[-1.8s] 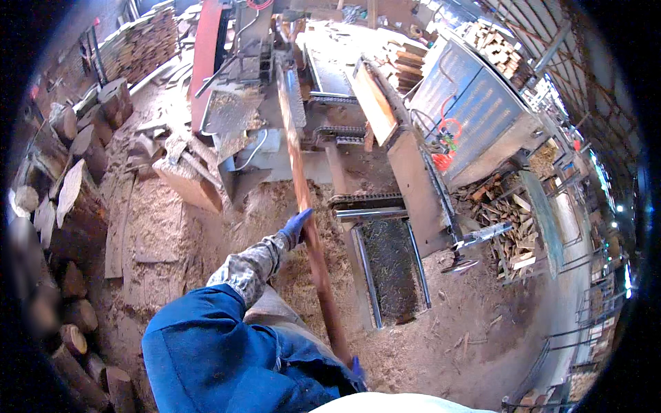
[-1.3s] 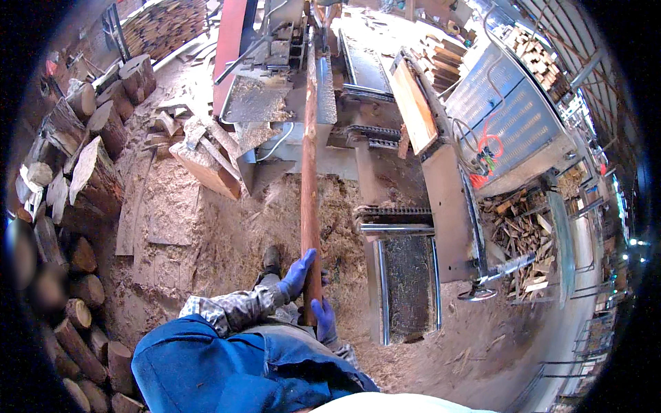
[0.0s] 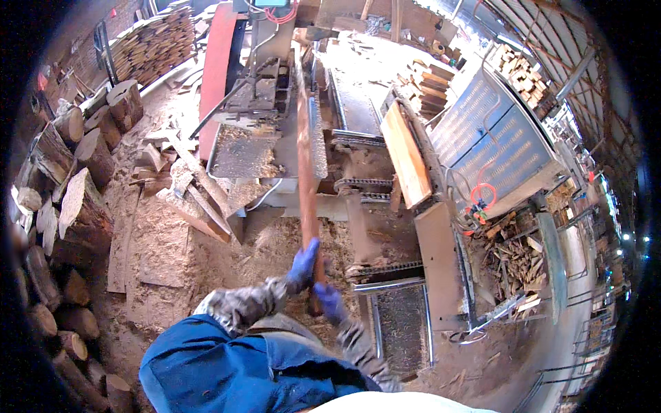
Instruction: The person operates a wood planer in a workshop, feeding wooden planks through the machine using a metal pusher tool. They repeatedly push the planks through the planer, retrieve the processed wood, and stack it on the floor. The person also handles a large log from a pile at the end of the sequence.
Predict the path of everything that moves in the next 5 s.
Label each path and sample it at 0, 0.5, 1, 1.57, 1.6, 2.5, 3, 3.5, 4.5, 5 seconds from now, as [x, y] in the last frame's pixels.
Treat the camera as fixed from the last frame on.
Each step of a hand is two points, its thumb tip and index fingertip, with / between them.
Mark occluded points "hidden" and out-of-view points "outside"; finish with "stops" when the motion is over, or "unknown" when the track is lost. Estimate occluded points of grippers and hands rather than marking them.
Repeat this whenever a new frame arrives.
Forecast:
long wooden pole: [306, 176] [318, 209] [304, 153] [313, 210] [315, 208] [315, 221] [307, 151] [304, 186] [304, 179] [284, 108]
left hand: [315, 239]/[321, 249] [342, 297]/[346, 305] [306, 174]/[312, 183] [333, 284]/[336, 293] [332, 288]/[336, 296] [345, 333]/[340, 337] [317, 168]/[315, 179] [323, 247]/[317, 253] [305, 254]/[300, 255] [285, 136]/[292, 149]
right hand: [316, 291]/[313, 284] [346, 338]/[341, 333] [302, 208]/[293, 210] [331, 321]/[329, 318] [331, 324]/[329, 322] [339, 372]/[338, 372] [315, 224]/[309, 233] [323, 289]/[307, 297] [302, 266]/[291, 262] [287, 138]/[275, 141]

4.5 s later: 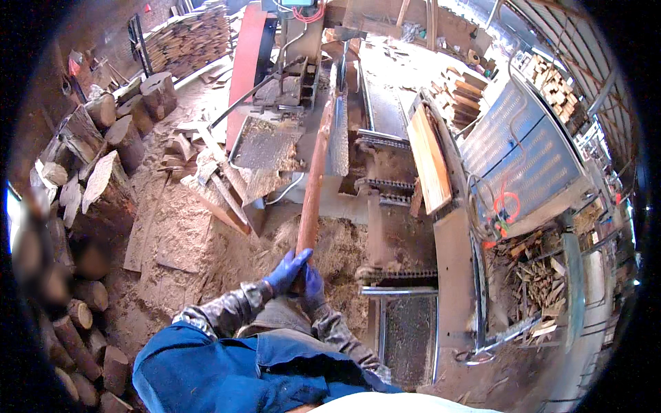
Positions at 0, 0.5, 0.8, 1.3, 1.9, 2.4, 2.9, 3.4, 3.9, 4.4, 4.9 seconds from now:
long wooden pole: [316, 176] [296, 93] [301, 106] [343, 204] [328, 220] [277, 212] [219, 217] [200, 170] [224, 148] stops
long metal lever: [250, 93] [250, 93] [250, 93] [250, 93] [250, 93] [250, 93] [250, 93] [250, 93] [244, 109] [252, 97] [282, 107]
left hand: [311, 251]/[308, 253] [304, 135]/[310, 148] [308, 197]/[313, 206] [345, 260]/[346, 272] [341, 287]/[341, 293] [307, 315]/[317, 306] [253, 229]/[251, 242] [243, 199]/[245, 211] [204, 146]/[211, 154] [221, 125]/[219, 133] [283, 164]/[272, 165]
right hand: [308, 263]/[298, 258] [305, 136]/[293, 139] [309, 217]/[309, 217] [337, 365]/[357, 350] [336, 383]/[354, 373] [336, 388]/[354, 379] [357, 339]/[374, 319] [289, 242]/[301, 225] [406, 244]/[424, 236] [477, 208]/[496, 217] [466, 200]/[486, 209]

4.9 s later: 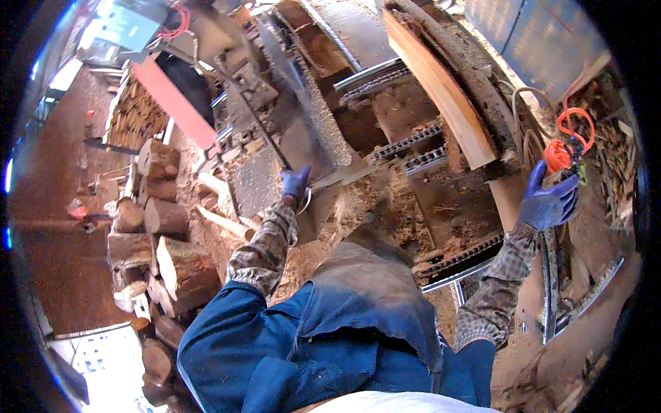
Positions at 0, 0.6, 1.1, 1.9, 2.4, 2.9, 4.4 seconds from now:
bark-edged wooden slab: [444, 91] [444, 91] [452, 96] [466, 83] [445, 61] [434, 54] [304, 46]
long metal lever: [258, 124] [281, 103] stops
left hand: [307, 168]/[299, 172] [376, 121]/[386, 131] [417, 66]/[438, 82] [429, 60]/[461, 70] [408, 44]/[431, 46] [394, 36]/[417, 31] [306, 66]/[290, 70]
right hand: [547, 157]/[577, 172] [572, 181]/[594, 189] [565, 189]/[592, 193] [571, 174]/[595, 175] [571, 179]/[594, 177] [514, 161]/[538, 146] [324, 133]/[339, 105]

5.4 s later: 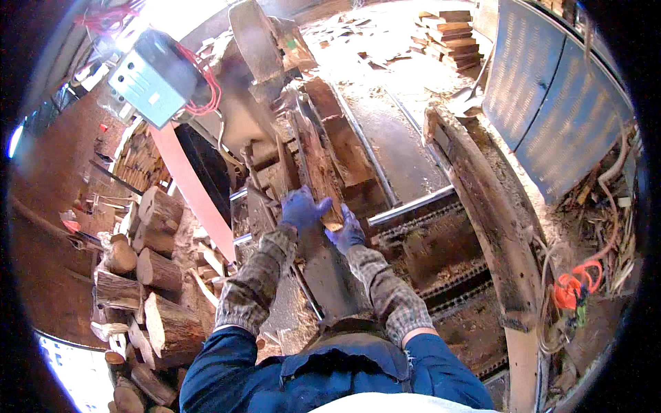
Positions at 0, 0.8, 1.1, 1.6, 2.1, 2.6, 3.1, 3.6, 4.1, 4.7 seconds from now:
bark-edged wooden slab: [317, 165] [312, 183] [286, 177] [295, 173] [312, 181] [360, 204] [405, 225] [424, 244] [485, 279] [485, 279]
sliding saw carriage with handle: [513, 268] [513, 268] [506, 286] [495, 282] [491, 300] [488, 286] [489, 273] [482, 270] [500, 272] [496, 280]
left hand: [328, 201]/[304, 192] [325, 193]/[311, 191] [294, 190]/[289, 180] [289, 185]/[278, 173] [316, 192]/[305, 180] [354, 201]/[338, 190] [409, 213]/[371, 206] [426, 230]/[384, 221] [563, 227]/[544, 229] outside
right hand: [324, 228]/[343, 204] [565, 369]/[574, 364] [563, 388]/[565, 383] [548, 399]/[545, 393] [545, 404]/[541, 399] [542, 387]/[542, 382] [542, 403]/[541, 394] [534, 400]/[534, 403] stops

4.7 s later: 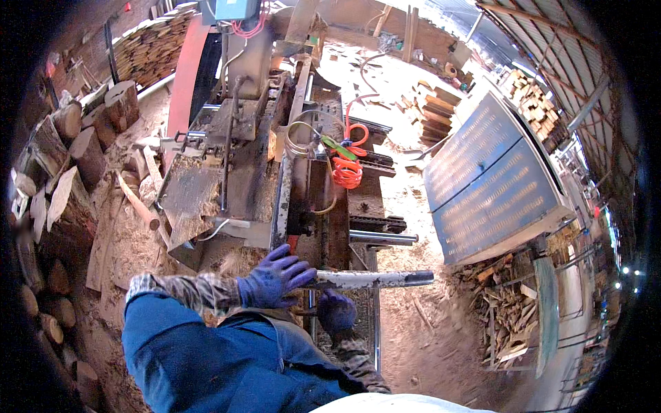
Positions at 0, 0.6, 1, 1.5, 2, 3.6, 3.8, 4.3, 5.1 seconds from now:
sliding saw carriage with handle: [312, 181] [316, 178] [314, 177] [314, 169] [316, 149] [320, 105] [325, 101] [317, 92] [312, 138]
left hand: [299, 294]/[314, 271] [299, 280]/[315, 271] [299, 273]/[313, 261] [301, 259]/[315, 244] [302, 241]/[313, 220] [294, 150]/[300, 137] [298, 139]/[303, 127] [309, 127]/[312, 118] [328, 179]/[325, 168]
right hand: [323, 297]/[326, 302] [321, 309]/[326, 311] [319, 296]/[326, 301] [321, 279]/[328, 284] [322, 253]/[327, 256] [303, 166]/[305, 166] [289, 155]/[293, 153] [302, 156]/[305, 153] [368, 205]/[366, 203]

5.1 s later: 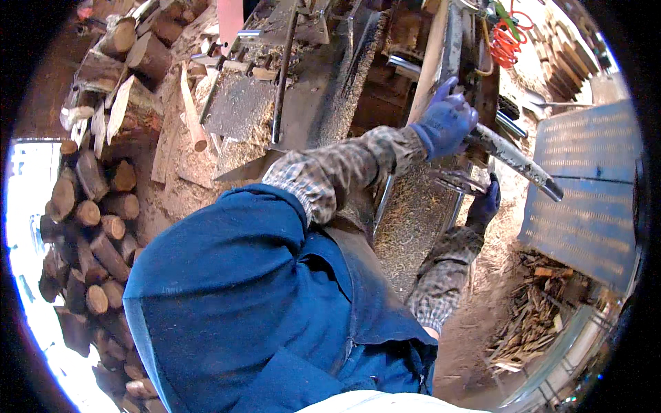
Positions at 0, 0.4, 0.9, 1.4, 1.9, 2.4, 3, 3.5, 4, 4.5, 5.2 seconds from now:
bark-edged wooden slab: outside outside outside [402, 123] [407, 185] [397, 179] [308, 152] [329, 97] [330, 34] [341, 3] outside
sliding saw carriage with handle: [465, 72] [459, 103] [428, 308] stops
left hand: [465, 139]/[466, 121] [431, 233]/[447, 209] [374, 114]/[379, 114] [410, 95]/[409, 114] [413, 150]/[426, 178] [422, 134]/[437, 160] [312, 106]/[333, 121] [338, 59]/[353, 75] [344, 34]/[352, 41] [231, 24]/[226, 30] [237, 26]/[231, 36]
right hand: [496, 183]/[492, 173] [472, 248]/[470, 235] [446, 348]/[454, 353] [437, 273]/[461, 303] [411, 351]/[425, 371] [289, 323]/[310, 312] [157, 310]/[135, 249] [307, 205]/[355, 198] [356, 104]/[371, 96] [314, 79]/[333, 61] [337, 35]/[354, 23]

